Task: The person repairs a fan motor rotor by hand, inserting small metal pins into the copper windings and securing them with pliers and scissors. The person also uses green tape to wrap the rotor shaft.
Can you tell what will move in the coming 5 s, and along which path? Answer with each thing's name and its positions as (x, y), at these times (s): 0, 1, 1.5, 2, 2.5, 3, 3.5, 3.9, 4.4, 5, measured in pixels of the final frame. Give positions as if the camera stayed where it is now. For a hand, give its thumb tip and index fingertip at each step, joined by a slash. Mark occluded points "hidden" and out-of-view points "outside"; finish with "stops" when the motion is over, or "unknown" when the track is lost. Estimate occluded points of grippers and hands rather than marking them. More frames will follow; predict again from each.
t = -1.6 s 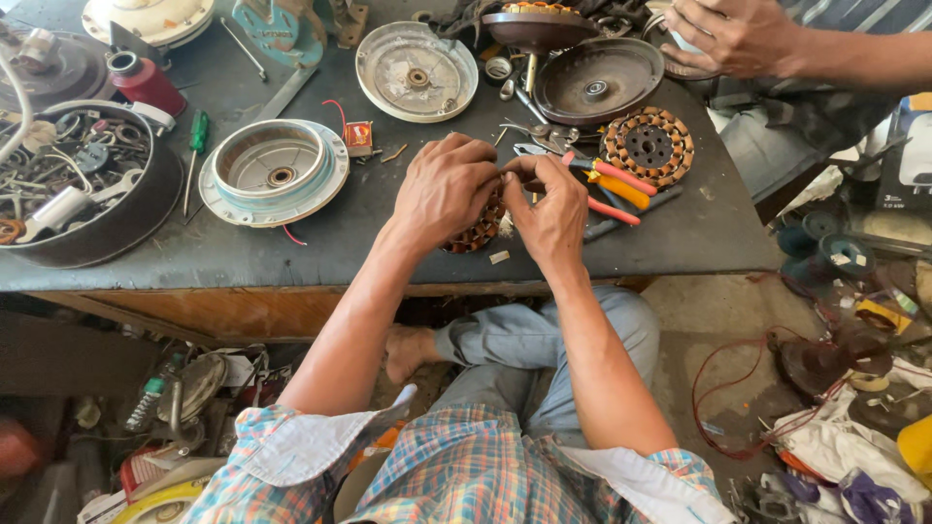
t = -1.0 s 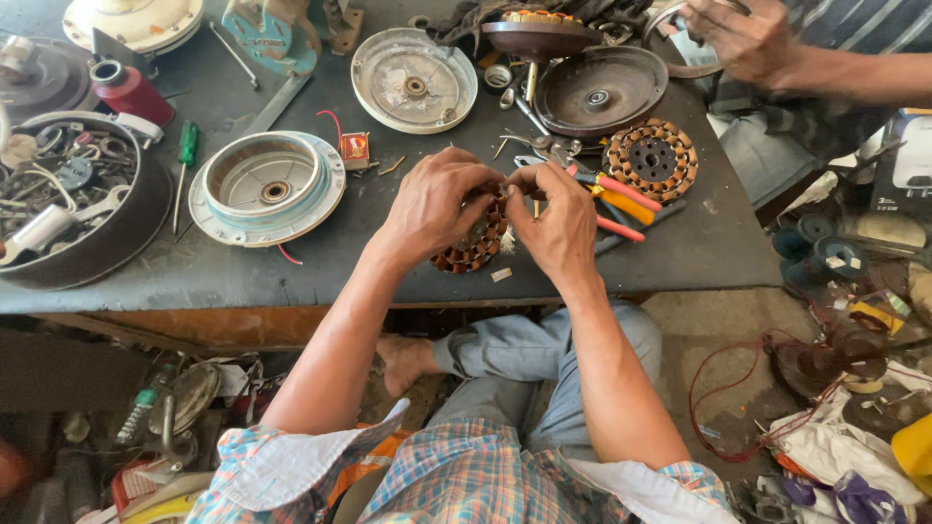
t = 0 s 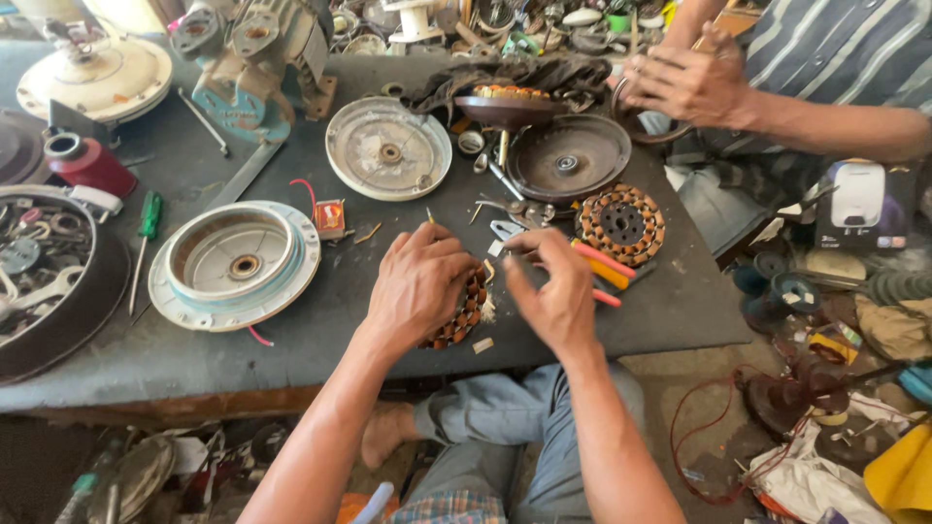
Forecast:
copper-wound fan rotor: (451, 307) (453, 311) (447, 313) (443, 316) (448, 308) (458, 310) (457, 310) (458, 305) (461, 298) (467, 290)
left hand: (464, 277)/(474, 268) (469, 290)/(475, 280) (464, 287)/(470, 279) (457, 288)/(463, 282) (458, 293)/(467, 276) (461, 293)/(470, 278) (456, 293)/(466, 277) (452, 291)/(467, 274) (462, 294)/(473, 275) (468, 299)/(482, 273)
right hand: (512, 261)/(513, 247) (508, 279)/(510, 264) (499, 283)/(501, 253) (516, 269)/(521, 250) (591, 305)/(601, 275) (568, 314)/(610, 273) (565, 321)/(602, 281) (566, 318)/(581, 292) (569, 315)/(583, 295) (574, 316)/(585, 298)

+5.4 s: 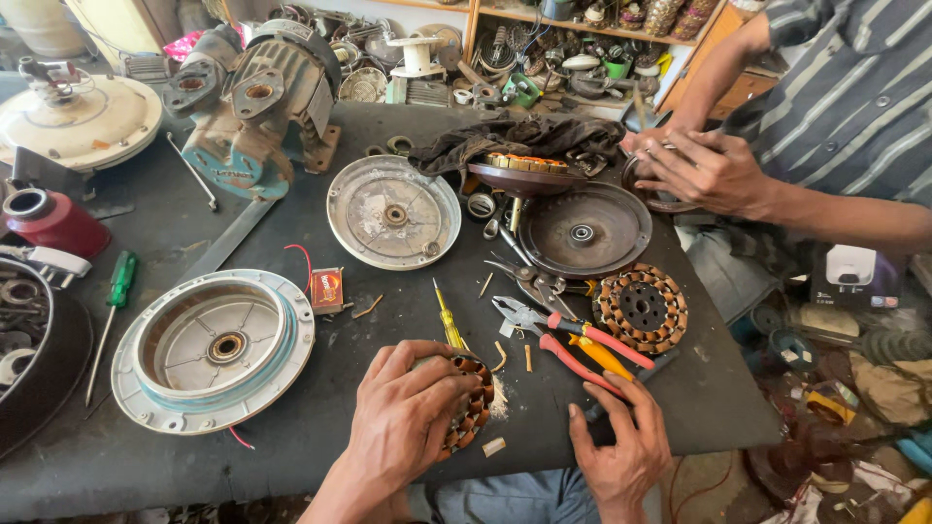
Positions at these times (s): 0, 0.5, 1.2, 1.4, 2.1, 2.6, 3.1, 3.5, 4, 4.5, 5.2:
green-handled scissors: hidden hidden hidden hidden (457, 199) (464, 237) (740, 402) outside outside outside (680, 423)
copper-wound fan rotor: (453, 405) (457, 413) (458, 420) (457, 420) (447, 405) (445, 414) (434, 411) stops
left hand: (460, 400)/(477, 378) (465, 395)/(478, 377) (464, 405)/(479, 385) (465, 406)/(479, 386) (455, 399)/(471, 374) (452, 397)/(467, 377) (448, 380)/(458, 367) (457, 378)/(467, 366) (466, 377)/(472, 369) (469, 371)/(479, 360) (468, 372)/(477, 361)
right hand: (574, 405)/(591, 385) (511, 310)/(513, 274) (451, 209)/(443, 191) (447, 199)/(448, 191) (468, 204)/(464, 212) (502, 270)/(487, 263) (658, 453)/(685, 420) outside outside outside (615, 414)/(722, 373)

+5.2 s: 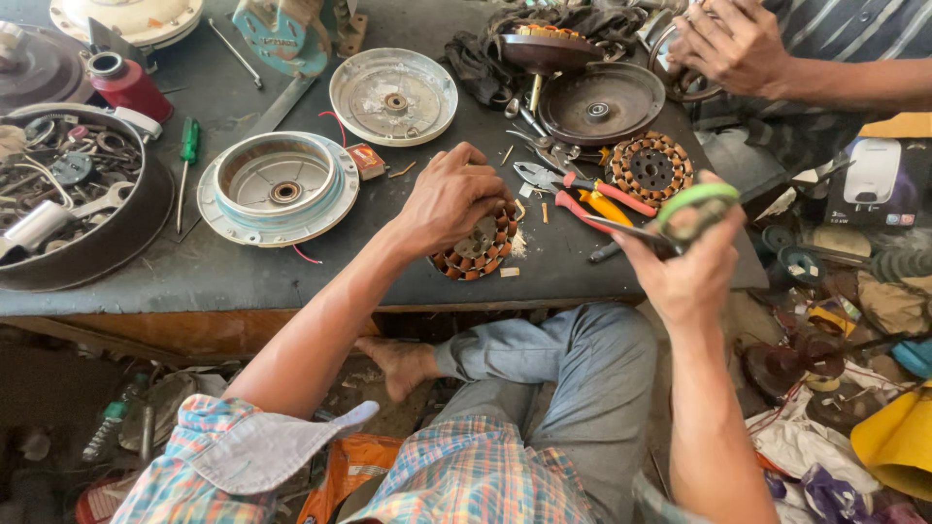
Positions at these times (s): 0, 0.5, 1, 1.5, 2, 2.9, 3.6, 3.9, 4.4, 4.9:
green-handled scissors: (673, 230) (551, 183) (549, 189) (545, 183) (580, 188) (637, 182) (607, 277) (564, 252) (554, 250) (553, 250)
right hand: (620, 234)/(708, 181) (511, 209)/(556, 131) (515, 218)/(551, 133) (511, 207)/(550, 127) (535, 202)/(593, 127) (578, 194)/(651, 135) (604, 250)/(595, 228) (538, 237)/(538, 202) (535, 221)/(532, 192) (540, 220)/(535, 196)

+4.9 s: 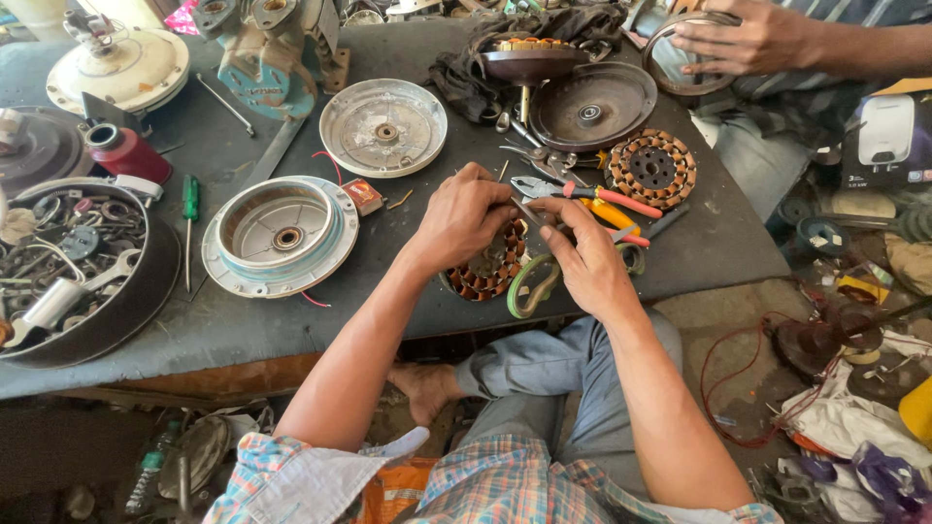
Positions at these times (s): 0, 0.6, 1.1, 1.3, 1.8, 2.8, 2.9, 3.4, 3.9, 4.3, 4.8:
green-handled scissors: (561, 259) (556, 258) (554, 285) (548, 280) (551, 284) (582, 275) (587, 290) (637, 264) (591, 176) (548, 191) (586, 196)
right hand: (543, 230)/(535, 206) (550, 224)/(544, 203) (547, 238)/(544, 205) (537, 231)/(537, 202) (553, 228)/(550, 204) (582, 233)/(588, 201) (585, 246)/(587, 216) (650, 289)/(623, 215) (547, 205)/(591, 140) (519, 227)/(540, 151) (543, 225)/(580, 151)

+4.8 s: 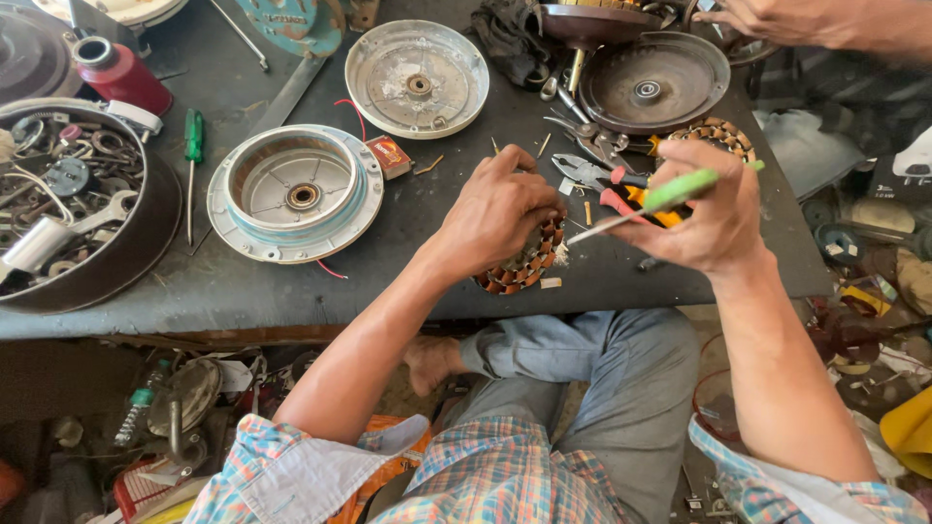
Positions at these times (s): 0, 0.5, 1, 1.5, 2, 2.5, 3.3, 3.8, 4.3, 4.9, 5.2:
green-handled scissors: (658, 201) (610, 196) (628, 195) (721, 208) (605, 229) (639, 253) (608, 231) (670, 261) (716, 256) (631, 250) (624, 250)
right hand: (598, 225)/(665, 150) (571, 226)/(613, 145) (579, 217)/(636, 144) (628, 223)/(755, 152) (554, 218)/(655, 171) (584, 237)/(681, 186) (557, 222)/(658, 173) (609, 262)/(742, 205) (820, 219)/(704, 192) (594, 241)/(581, 209) (591, 235)/(584, 202)

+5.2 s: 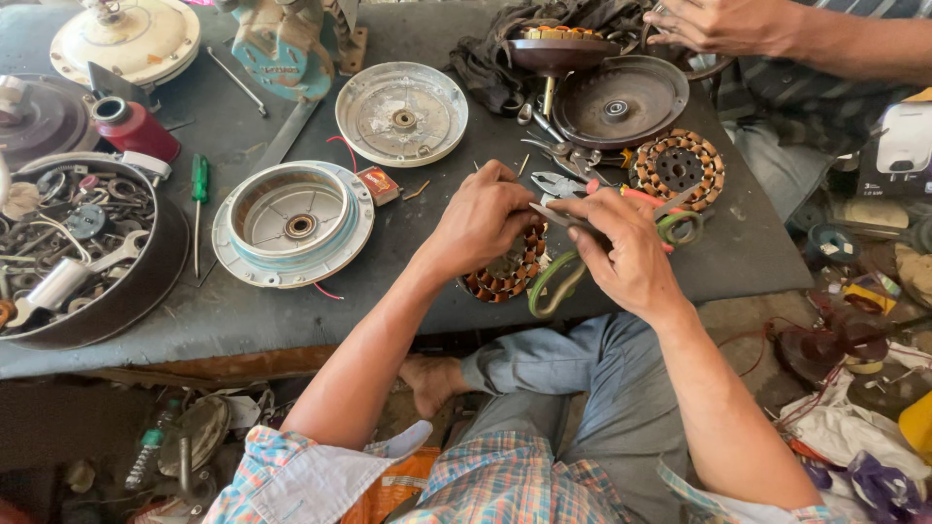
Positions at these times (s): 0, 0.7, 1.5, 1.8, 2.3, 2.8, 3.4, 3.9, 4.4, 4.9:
green-handled scissors: (600, 245) (611, 252) (601, 248) (620, 237) (634, 232) (642, 232) stops
left hand: (535, 220)/(537, 207) (536, 217)/(540, 211) (539, 218)/(544, 210) (539, 219)/(543, 213) (525, 189)/(547, 171) (505, 178)/(526, 159) (503, 180)/(524, 162) stops
right hand: (569, 233)/(558, 203) (600, 233)/(590, 207) (593, 227)/(585, 206) (619, 204)/(611, 178) (583, 214)/(584, 189) (520, 226)/(545, 204) (532, 216)/(534, 202) (536, 228)/(533, 214) (533, 232)/(530, 220) (548, 227)/(544, 220)

